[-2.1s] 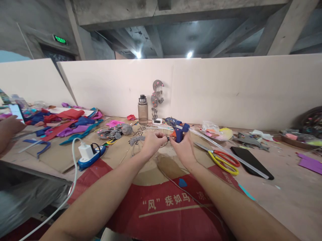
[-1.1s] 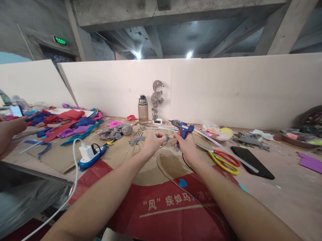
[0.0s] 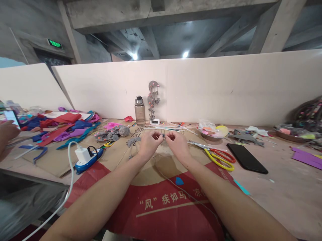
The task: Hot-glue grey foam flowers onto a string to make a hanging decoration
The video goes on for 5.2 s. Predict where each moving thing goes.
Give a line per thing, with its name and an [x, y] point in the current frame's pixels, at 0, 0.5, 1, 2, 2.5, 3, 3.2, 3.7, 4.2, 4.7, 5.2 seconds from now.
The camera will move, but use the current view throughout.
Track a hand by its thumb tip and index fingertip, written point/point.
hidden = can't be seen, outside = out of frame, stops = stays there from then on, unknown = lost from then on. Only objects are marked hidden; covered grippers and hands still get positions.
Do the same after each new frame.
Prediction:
blue hot glue gun: [167, 142] [167, 142] [167, 142] [176, 142] [176, 123] [169, 125] [168, 126] stops
string with small blue foam piece: [164, 136] [165, 136] [160, 134] [150, 126] stops
left hand: [161, 137]/[161, 138] [163, 138]/[163, 139] [159, 134]/[158, 136] [149, 124]/[148, 127] [151, 125]/[150, 129] [149, 125]/[147, 128] stops
right hand: [166, 136]/[166, 138] [167, 138]/[167, 139] [168, 136]/[169, 139] [175, 147]/[179, 149] [172, 134]/[174, 127] [168, 135]/[167, 129] [167, 136]/[166, 128] [167, 137]/[167, 125] stops

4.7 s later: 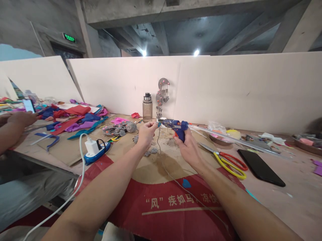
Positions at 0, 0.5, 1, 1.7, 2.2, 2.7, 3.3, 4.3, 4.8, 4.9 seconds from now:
blue hot glue gun: [178, 127] [177, 127] [177, 127] [177, 127] [181, 126] [178, 143] stops
string with small blue foam piece: [159, 125] [158, 124] [158, 124] [158, 124] [157, 124] [168, 130] [173, 131] [173, 133] stops
left hand: [159, 124]/[157, 127] [158, 124]/[156, 127] [158, 123]/[156, 127] [158, 124]/[156, 127] [158, 123]/[155, 127] [169, 128]/[165, 132] [173, 130]/[170, 132] [173, 132]/[171, 136] stops
right hand: [176, 136]/[177, 123] [176, 136]/[177, 123] [175, 136]/[176, 126] [175, 136]/[176, 127] [178, 136]/[179, 132] [178, 139]/[182, 139] [173, 133]/[172, 134] [176, 136]/[178, 134] stops

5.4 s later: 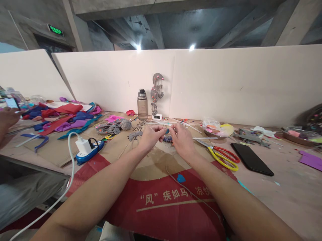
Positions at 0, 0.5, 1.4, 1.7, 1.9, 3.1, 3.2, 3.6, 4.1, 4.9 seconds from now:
string with small blue foam piece: [167, 131] [167, 132] [168, 135] [167, 135] [166, 134] [155, 124] [159, 126] [167, 132] stops
left hand: [167, 130]/[164, 135] [166, 131]/[163, 136] [167, 136]/[168, 137] [165, 135]/[166, 138] [164, 134]/[165, 137] [155, 122]/[154, 125] [159, 125]/[158, 127] [163, 131]/[164, 132] [163, 130]/[165, 132] [166, 130]/[165, 133]
right hand: [171, 128]/[171, 130] [170, 129]/[170, 131] [169, 134]/[169, 136] [168, 134]/[168, 136] [169, 131]/[169, 134] [172, 141]/[174, 137] [172, 132]/[174, 126] [167, 133]/[170, 127] [168, 131]/[169, 134] [168, 131]/[170, 136]

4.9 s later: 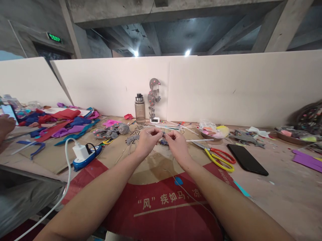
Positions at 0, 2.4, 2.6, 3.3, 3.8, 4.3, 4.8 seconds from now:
blue hot glue gun: [165, 143] [166, 127] [166, 127] [166, 128] [172, 138] [165, 142] [165, 142]
string with small blue foam piece: [164, 134] [150, 124] [152, 125] [152, 126] [151, 125] [161, 134] [162, 133]
left hand: [162, 134]/[162, 136] [151, 123]/[149, 127] [152, 124]/[150, 128] [152, 124]/[150, 128] [151, 124]/[150, 126] [158, 133]/[161, 133] [161, 132]/[161, 134]
right hand: [165, 134]/[166, 139] [167, 135]/[167, 131] [167, 134]/[167, 129] [167, 136]/[167, 130] [171, 142]/[173, 146] [162, 134]/[166, 133] [164, 134]/[165, 135]

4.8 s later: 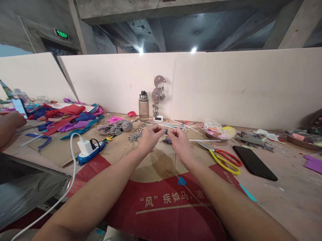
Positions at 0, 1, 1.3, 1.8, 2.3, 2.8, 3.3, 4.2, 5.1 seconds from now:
blue hot glue gun: [169, 141] [169, 141] [169, 141] [169, 141] [169, 141] [176, 142] [175, 123] [171, 125] [171, 126]
string with small blue foam piece: [167, 131] [170, 135] [170, 136] [167, 137] [149, 122] [151, 120] [151, 121] stops
left hand: [165, 130]/[165, 133] [170, 136]/[169, 137] [170, 135]/[171, 135] [165, 137]/[165, 139] [147, 122]/[147, 123] [150, 119]/[149, 121] [151, 121]/[149, 123] [154, 123]/[151, 125] [154, 122]/[151, 124]
right hand: [168, 132]/[169, 134] [172, 134]/[172, 137] [173, 136]/[173, 138] [169, 137]/[169, 138] [166, 139]/[164, 143] [178, 145]/[180, 147] [173, 134]/[174, 127] [170, 135]/[171, 130] [170, 135]/[171, 128]

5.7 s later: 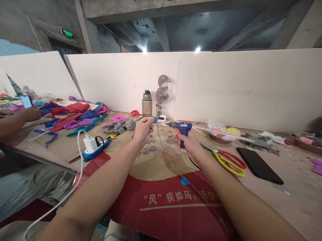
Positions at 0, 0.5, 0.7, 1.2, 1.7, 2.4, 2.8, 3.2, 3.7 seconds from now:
blue hot glue gun: [174, 134] [173, 140] [173, 140] [173, 140] [173, 140] [173, 140] [173, 140] [173, 140] [178, 142]
string with small blue foam piece: [155, 120] [166, 126] [168, 129] [170, 130] [170, 131] [173, 134] [170, 133] [149, 117] [145, 115]
left hand: [156, 120]/[153, 122] [164, 126]/[163, 128] [166, 128]/[166, 130] [168, 130]/[167, 132] [170, 130]/[168, 132] [173, 136]/[174, 135] [167, 132]/[168, 134] [147, 117]/[147, 118] [145, 114]/[143, 116]

